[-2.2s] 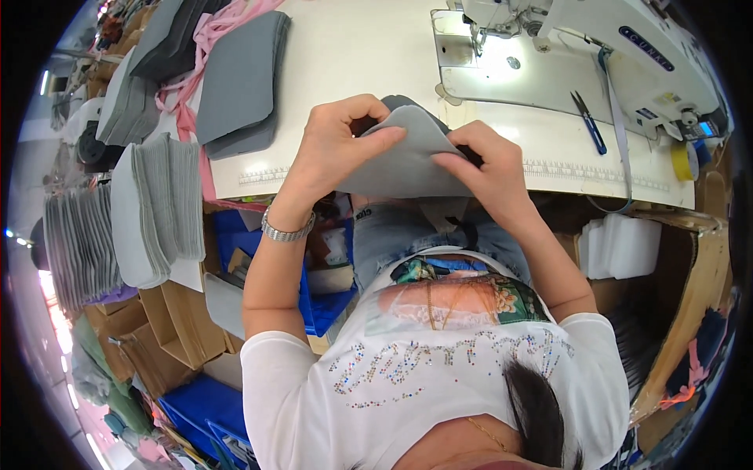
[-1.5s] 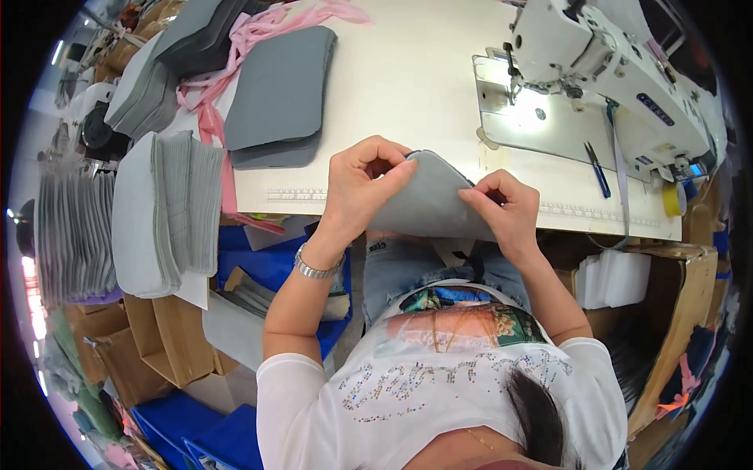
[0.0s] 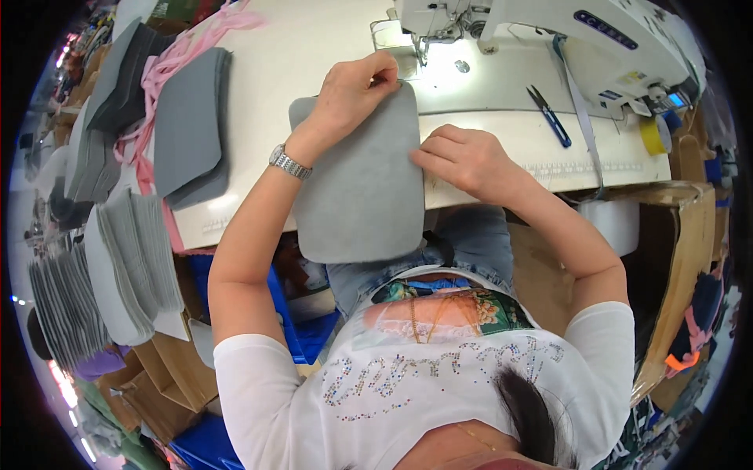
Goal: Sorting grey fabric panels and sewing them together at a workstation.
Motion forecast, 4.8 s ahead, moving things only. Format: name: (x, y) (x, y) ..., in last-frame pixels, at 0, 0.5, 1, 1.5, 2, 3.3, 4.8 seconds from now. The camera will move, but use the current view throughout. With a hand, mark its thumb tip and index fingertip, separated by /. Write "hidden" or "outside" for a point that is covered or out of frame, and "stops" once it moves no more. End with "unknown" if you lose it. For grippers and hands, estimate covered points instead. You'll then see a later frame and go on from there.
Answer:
pair of grey fabric panels: (359, 174) (376, 150) (380, 149) (380, 132) (383, 136) (384, 131) (380, 117)
left hand: (393, 83)/(387, 77) (402, 69)/(393, 65) (407, 63)/(396, 54) (409, 210)/(411, 185) (406, 218)/(421, 204) (426, 164)/(427, 152) (406, 203)/(431, 192)
right hand: (442, 171)/(424, 156) (449, 137)/(448, 131) (453, 124)/(446, 117) (447, 118)/(441, 110) (478, 210)/(471, 202) (452, 207)/(455, 198) (470, 205)/(458, 190)

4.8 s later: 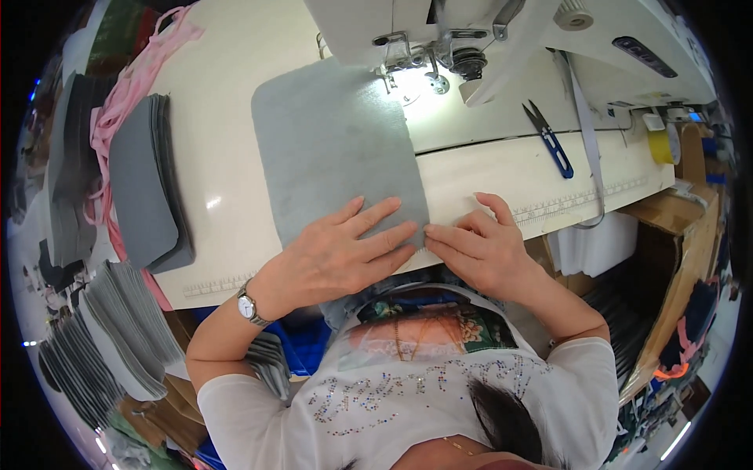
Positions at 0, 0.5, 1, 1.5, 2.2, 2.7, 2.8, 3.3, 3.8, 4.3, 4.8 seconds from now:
pair of grey fabric panels: (341, 159) (333, 128) (316, 70) (292, 49) (293, 127) (302, 142) (304, 143) (307, 147) (309, 146) (309, 147) (312, 153)
left hand: (380, 262)/(407, 247) (367, 224)/(403, 208) (352, 146)/(378, 137) (347, 109)/(377, 103) (376, 135)/(392, 100) (375, 216)/(382, 178) (367, 215)/(377, 190) (372, 210)/(380, 202) (374, 214)/(382, 203) (373, 209)/(378, 198) (375, 229)/(388, 215)
right hand: (452, 255)/(438, 241) (449, 220)/(435, 203) (434, 152)/(417, 142) (433, 124)/(403, 114) (433, 120)/(415, 116) (442, 115)/(423, 108) (437, 114)/(423, 108) (436, 218)/(418, 209) (445, 219)/(426, 206) (415, 203)/(410, 196) (441, 237)/(425, 221)

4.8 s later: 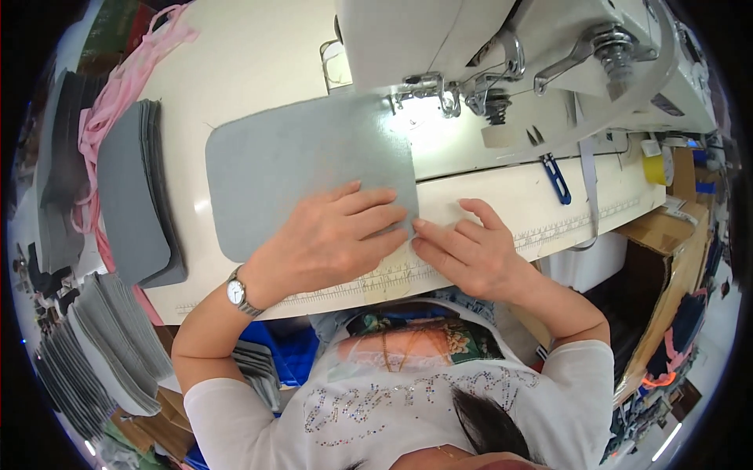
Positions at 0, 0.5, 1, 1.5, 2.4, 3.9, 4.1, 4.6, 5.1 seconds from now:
pair of grey fabric panels: (312, 170) (307, 146) (280, 98) (287, 119) (319, 189) (330, 202) (346, 199) (338, 158) (335, 124)
left hand: (376, 250)/(391, 237) (374, 222)/(401, 205) (363, 144)/(386, 130) (372, 144)/(384, 125) (344, 140)/(353, 105) (390, 182)/(395, 152) (406, 181)/(407, 146) (398, 203)/(404, 175) (383, 208)/(387, 174)
right hand: (442, 258)/(427, 242) (447, 222)/(431, 207) (425, 154)/(411, 133) (427, 150)/(415, 137) (433, 154)/(437, 148) (430, 294)/(424, 288) (455, 286)/(445, 277) (448, 244)/(450, 239) (425, 210)/(426, 203)

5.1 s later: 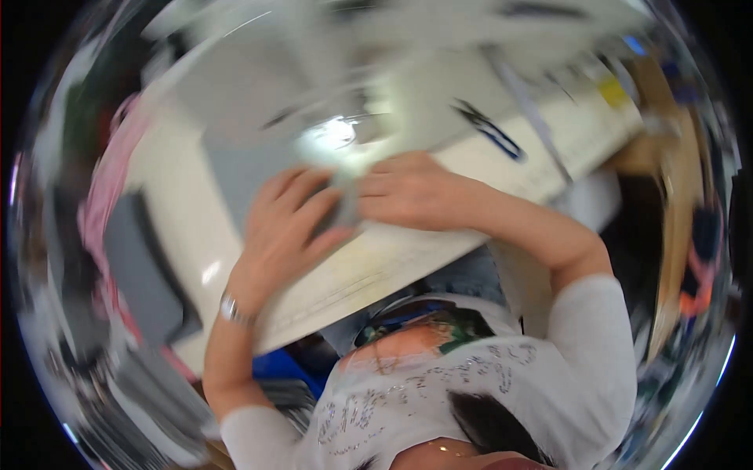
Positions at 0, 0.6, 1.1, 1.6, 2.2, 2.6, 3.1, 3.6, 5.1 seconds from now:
white foam padding sheet: hidden (585, 186) (611, 244) (346, 277) (327, 258) (308, 273) (297, 241) hidden hidden
left hand: (342, 226)/(333, 196) (282, 248)/(302, 219) (277, 207)/(275, 198) (272, 196)/(268, 185) (307, 223)/(303, 211) (229, 221)/(222, 212) (247, 231)/(235, 221) (265, 246)/(248, 230) (349, 235)/(354, 219)
right hand: (378, 215)/(376, 209) (565, 218)/(590, 194) (643, 283)/(641, 267) (421, 294)/(397, 295) (364, 268)/(339, 253) (351, 265)/(321, 241) (333, 223)/(314, 208) (387, 231)/(370, 212) (384, 184)/(364, 171)

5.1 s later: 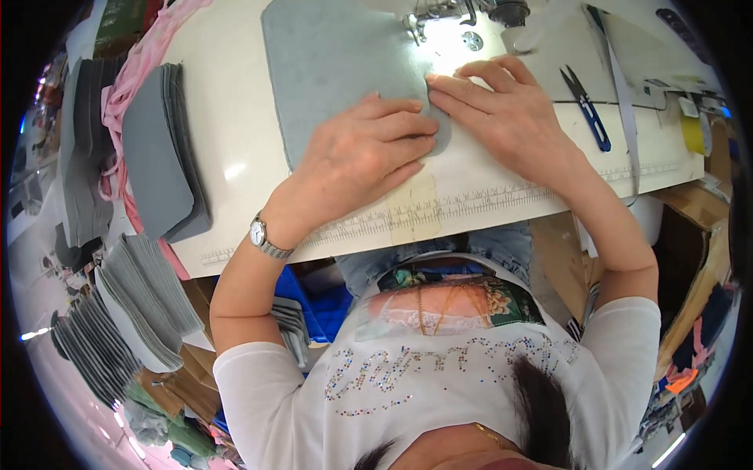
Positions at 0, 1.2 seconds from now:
pair of grey fabric panels: (347, 76) (322, 21)
left hand: (414, 161)/(427, 145) (389, 91)/(409, 79)
right hand: (471, 120)/(454, 98) (476, 82)/(436, 65)

